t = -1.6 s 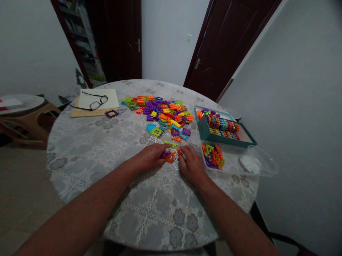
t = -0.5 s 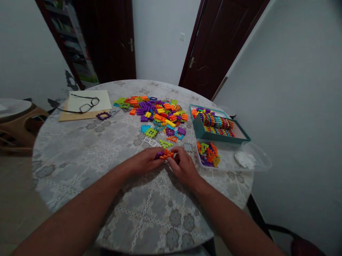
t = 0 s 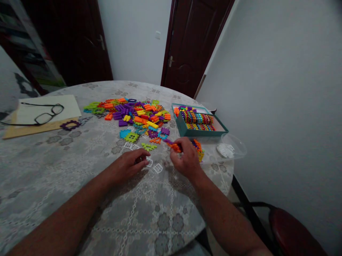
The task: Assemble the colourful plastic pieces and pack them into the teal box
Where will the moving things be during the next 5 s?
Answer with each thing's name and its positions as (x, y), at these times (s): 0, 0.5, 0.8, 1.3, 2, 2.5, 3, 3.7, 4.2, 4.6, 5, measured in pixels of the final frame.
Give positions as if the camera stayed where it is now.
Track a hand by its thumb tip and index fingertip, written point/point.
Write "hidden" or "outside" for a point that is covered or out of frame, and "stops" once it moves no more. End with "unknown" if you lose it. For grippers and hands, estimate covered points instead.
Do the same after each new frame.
orange and purple plastic pieces: (172, 145) (205, 154) (205, 155) stops
green triangular plastic piece: (149, 147) (149, 147) (149, 147) (149, 147) (150, 147) (145, 147) (150, 150) (187, 139) (196, 148) (203, 155) (203, 155)
green square window piece: (132, 137) (132, 137) (132, 137) (132, 137) (132, 137) (132, 137) (134, 146) (129, 144) (123, 141) (119, 138) (128, 148)
left hand: (148, 161)/(149, 159) (139, 154)/(141, 151) (137, 153)/(140, 150) (131, 150)/(134, 145) (135, 153)/(139, 148) (134, 153)/(136, 143) (133, 153)/(131, 152) (129, 150)/(132, 140) (126, 147)/(127, 137) (123, 146)/(123, 128) (130, 152)/(135, 145)
right hand: (174, 150)/(173, 146) (204, 153)/(207, 152) (182, 154)/(179, 150) (149, 151)/(150, 144) (158, 150)/(157, 143) (146, 151)/(147, 147) (148, 153)/(150, 152) (183, 140)/(182, 138) (200, 147)/(200, 145) (171, 155)/(168, 155) (169, 153)/(166, 154)

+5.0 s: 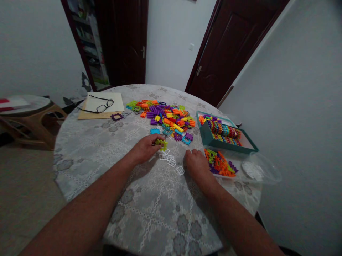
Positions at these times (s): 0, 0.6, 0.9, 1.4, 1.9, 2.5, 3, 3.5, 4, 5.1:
green square window piece: (161, 144) (170, 155) (169, 154) (168, 154) (169, 156) (169, 156) (168, 156) (169, 156) (170, 155) (180, 145)
purple square plastic piece: (189, 137) (189, 137) (189, 137) (189, 137) (188, 136) (172, 148) (173, 151) (175, 151) (174, 151) (184, 144)
blue toothed frame piece: (186, 142) (186, 142) (186, 142) (186, 142) (186, 142) (186, 142) (185, 142) (181, 145) (175, 149) (185, 143)
left hand: (160, 147)/(165, 143) (165, 155)/(167, 155) (165, 156)/(165, 153) (165, 156)/(166, 154) (165, 156)/(168, 152) (166, 157)/(170, 144) (165, 157)/(171, 151) (166, 157)/(171, 153) (166, 157)/(171, 152) (169, 150)/(172, 141)
right hand: (191, 158)/(189, 157) (178, 153)/(171, 151) (175, 152)/(167, 152) (174, 145)/(170, 141) (189, 140)/(187, 137) (176, 150)/(174, 151) (188, 144)/(187, 140) (185, 147)/(180, 145) (178, 151)/(174, 153) (182, 147)/(184, 149)

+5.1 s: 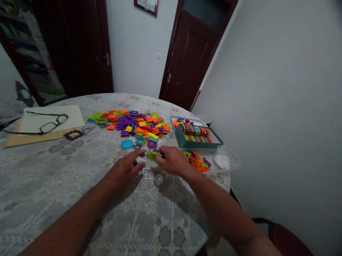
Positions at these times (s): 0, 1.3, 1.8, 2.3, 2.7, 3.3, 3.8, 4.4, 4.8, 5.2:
green square window piece: (153, 155) (185, 134) (186, 133) (185, 132) (186, 133) hidden hidden hidden hidden hidden
white lattice square: (158, 179) (158, 179) (158, 179) (158, 179) (158, 179) (146, 173) (149, 170) (153, 166) stops
left hand: (143, 163)/(146, 152) (141, 163)/(144, 160) (141, 163)/(144, 161) (140, 163)/(143, 161) (140, 162)/(143, 161) (120, 153)/(123, 145) (123, 164)/(124, 159) (124, 165)/(125, 157) (124, 164)/(123, 161) (125, 164)/(127, 157)
right hand: (157, 156)/(160, 158) (187, 133)/(187, 139) (188, 129)/(186, 135) (187, 127)/(185, 134) (188, 127)/(185, 134) (144, 177)/(143, 163) (149, 169)/(148, 164) (156, 171)/(157, 166) (165, 173)/(165, 171) (162, 174)/(164, 171)

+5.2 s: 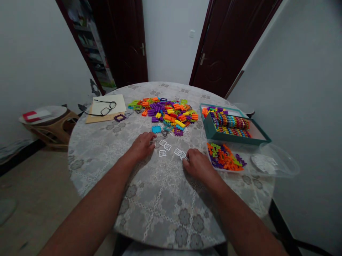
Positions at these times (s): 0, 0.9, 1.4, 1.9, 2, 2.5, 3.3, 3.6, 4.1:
white lattice square: (178, 152) (177, 153) (177, 153) (171, 154) (171, 155) (179, 151) (178, 151) (175, 151) (176, 150)
white lattice square: (162, 153) (162, 152) (160, 152) (168, 153) (170, 155) (179, 151) (179, 151) (175, 150) (176, 150)
left hand: (153, 145)/(156, 140) (159, 155)/(161, 151) (160, 158)/(163, 153) (165, 159)/(170, 152) (168, 160)/(175, 148) (169, 151)/(172, 137) (166, 152)/(168, 148) (167, 153)/(171, 146) (165, 153)/(169, 143)
right hand: (185, 160)/(188, 158) (182, 158)/(180, 156) (179, 158)/(177, 157) (172, 158)/(169, 151) (172, 158)/(168, 153) (182, 152)/(180, 148) (179, 154)/(178, 151) (175, 156)/(173, 148) (175, 153)/(175, 153)

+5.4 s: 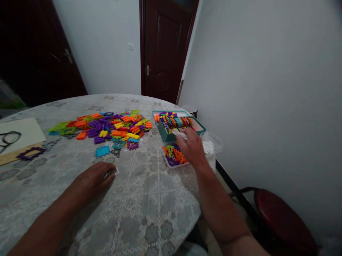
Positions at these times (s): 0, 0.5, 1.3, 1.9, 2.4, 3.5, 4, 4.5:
white lattice square: (180, 134) (204, 138) hidden hidden hidden hidden hidden hidden
white lattice square: (180, 134) (204, 138) hidden hidden hidden hidden hidden hidden
white lattice square: (115, 171) (111, 175) (111, 177) (187, 136) (212, 138) hidden hidden hidden
bunch of colourful plastic blocks: hidden hidden (127, 131) (127, 131) (127, 131) (129, 130) (126, 138) (115, 155)
left hand: (114, 175)/(115, 173) (111, 179)/(115, 174) (112, 181)/(112, 179) (102, 164)/(103, 161) (100, 161)/(97, 154) (111, 168)/(101, 151) (116, 172)/(105, 151) (120, 173)/(109, 152)
right hand: (178, 136)/(178, 135) (205, 136)/(206, 133) (119, 180)/(117, 178) (190, 135)/(191, 133) (210, 135)/(209, 134) (130, 119)/(137, 119) (130, 128)/(136, 127) (116, 146)/(122, 150)

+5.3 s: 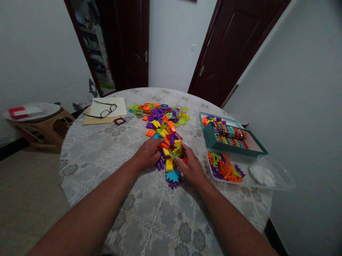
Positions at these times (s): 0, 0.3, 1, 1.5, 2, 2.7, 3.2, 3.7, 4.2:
green square window piece: (176, 151) (175, 154) (175, 160) (175, 166) (175, 170) (180, 159) (179, 162) (167, 175) (161, 182)
solid blue square tile: (173, 176) (173, 176) (173, 176) (173, 176) (173, 176) (173, 176) (173, 176) (173, 176) (171, 186)
left hand: (158, 152)/(165, 141) (159, 149)/(164, 143) (159, 149)/(164, 146) (159, 149)/(164, 146) (159, 148)/(164, 146) (158, 149)/(164, 144) (168, 155)/(174, 150) (162, 175)/(164, 173) (158, 182)/(159, 179)
right hand: (177, 158)/(180, 144) (182, 155)/(178, 148) (177, 163)/(175, 155) (181, 162)/(176, 159) (175, 175)/(173, 169) (185, 162)/(178, 154) (184, 164)/(178, 154) (175, 175)/(169, 160) (175, 192)/(166, 180)

